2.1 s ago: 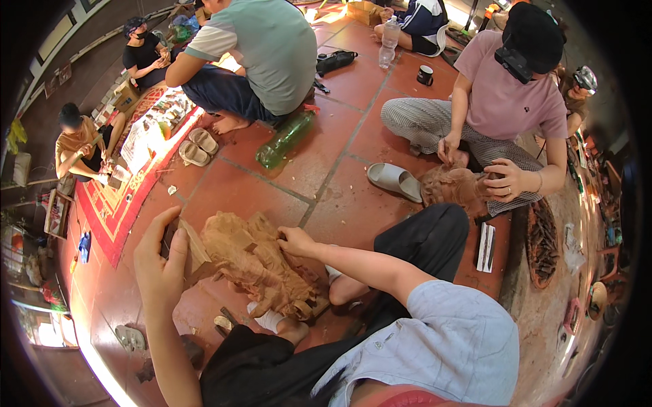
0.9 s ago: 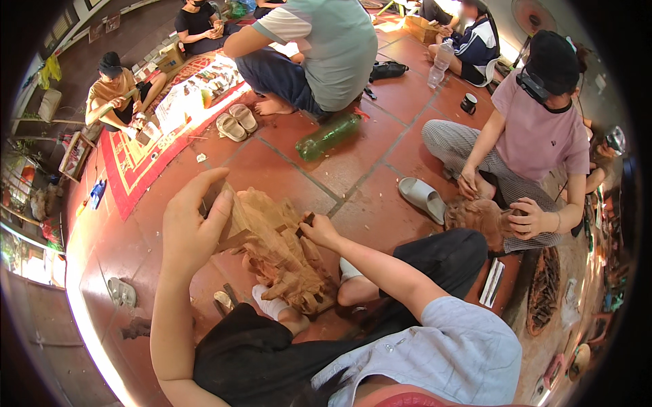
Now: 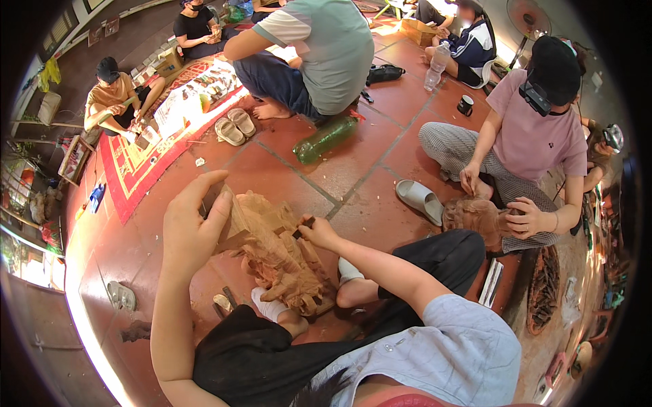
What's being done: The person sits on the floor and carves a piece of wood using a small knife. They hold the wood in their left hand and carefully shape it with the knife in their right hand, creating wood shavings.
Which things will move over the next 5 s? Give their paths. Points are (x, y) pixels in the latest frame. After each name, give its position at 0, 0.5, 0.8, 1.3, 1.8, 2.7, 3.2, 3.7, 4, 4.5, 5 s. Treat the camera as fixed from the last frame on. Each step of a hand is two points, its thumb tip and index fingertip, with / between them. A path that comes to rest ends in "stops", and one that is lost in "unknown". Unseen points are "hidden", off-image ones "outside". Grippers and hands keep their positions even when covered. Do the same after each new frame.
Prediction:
carved wooden statue: (271, 252) (274, 253) (272, 253) (279, 249) (279, 248) (284, 232) (286, 236) (283, 237) stops
small carving knife: (303, 228) (309, 223) (308, 232) (315, 228) (312, 235) (313, 236) (324, 232) (313, 241) (315, 233) (318, 235) (315, 240)
right hand: (300, 226)/(302, 225) (305, 223)/(307, 221) (304, 231)/(306, 230) (309, 227)/(311, 227) (309, 230)/(311, 230) (309, 236)/(310, 234) (317, 230)/(318, 231) (312, 235)/(314, 237) (312, 230)/(312, 234) (315, 232)/(311, 231) (314, 237)/(309, 235)

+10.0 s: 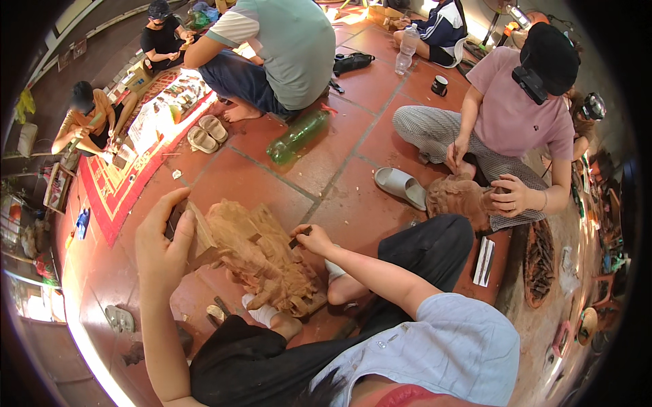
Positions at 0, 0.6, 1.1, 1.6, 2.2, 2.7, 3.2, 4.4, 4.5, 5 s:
carved wooden statue: (255, 256) (254, 255) (253, 257) (254, 257) (255, 258) (258, 254) (239, 267) (222, 296) (227, 291) (248, 277)
small carving knife: (300, 237) (292, 237) (298, 231) (295, 233) (292, 241) (293, 243) (293, 237) (287, 217) (283, 215) (272, 223)
right hand: (297, 236)/(292, 236) (290, 234)/(286, 234) (294, 229)/(290, 230) (292, 229)/(289, 230) (289, 237)/(286, 236) (291, 239)/(287, 237) (290, 231)/(285, 231) (279, 219)/(277, 220) (279, 220)/(278, 220) (270, 227)/(270, 224)

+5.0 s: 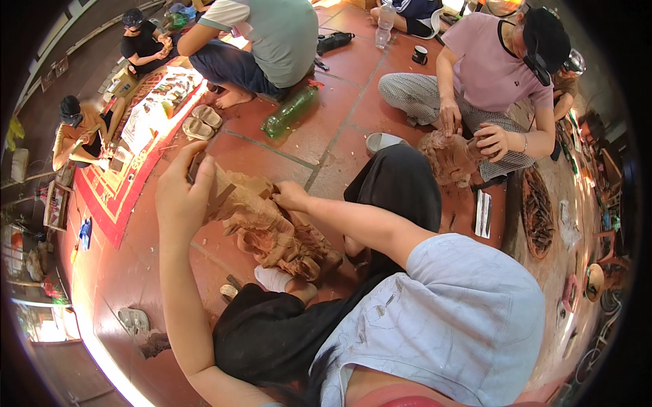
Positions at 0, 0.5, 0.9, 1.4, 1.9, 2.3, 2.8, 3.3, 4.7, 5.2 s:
carved wooden statue: (263, 220) (253, 211) (252, 214) (252, 213) (260, 207) (256, 213) (251, 220) (267, 203) (242, 212) (243, 215)
small carving knife: (275, 190) (291, 196) (298, 195) (296, 200) (300, 196) (299, 194) (297, 202) (303, 198) (304, 194) (301, 199)
left hand: (207, 159)/(201, 144) (206, 162)/(201, 148) (210, 162)/(203, 147) (208, 162)/(202, 146) (209, 162)/(203, 147) (207, 162)/(201, 147) (201, 166)/(195, 152) (192, 157)/(193, 142) (210, 163)/(202, 146) (209, 163)/(203, 148)
right hand: (274, 193)/(273, 192) (289, 192)/(286, 196) (294, 192)/(291, 195) (294, 195)/(290, 197) (295, 193)/(295, 196) (294, 187)/(292, 192) (291, 203)/(292, 203) (296, 200)/(296, 199) stops

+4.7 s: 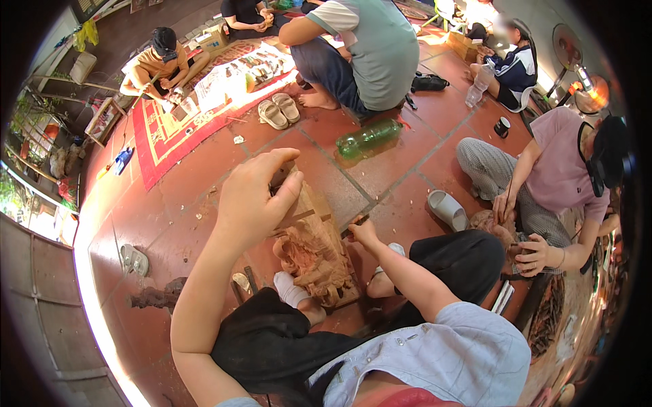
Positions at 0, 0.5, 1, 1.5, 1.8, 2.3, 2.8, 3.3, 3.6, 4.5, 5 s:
carved wooden statue: (310, 239) (309, 243) (305, 243) (302, 241) (304, 241) (301, 242) (313, 240) (319, 239) (316, 240) (336, 233) (346, 230)

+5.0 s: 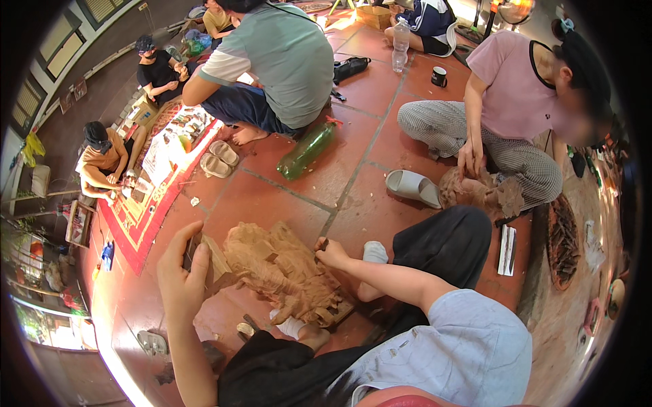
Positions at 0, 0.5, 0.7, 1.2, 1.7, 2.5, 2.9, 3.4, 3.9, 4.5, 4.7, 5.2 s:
carved wooden statue: (275, 271) (277, 271) (275, 272) (275, 273) (273, 272) (271, 271) (261, 278) (254, 286) (252, 286) (244, 287) (245, 285) (252, 275)
right hand: (316, 252)/(317, 251) (314, 249)/(316, 249) (311, 249)/(314, 249) (311, 244)/(312, 244) (308, 244)/(310, 246) (306, 247)/(308, 247) (307, 245)/(309, 247) (307, 247)/(308, 249) (306, 246)/(308, 247) (306, 238)/(306, 241) stops

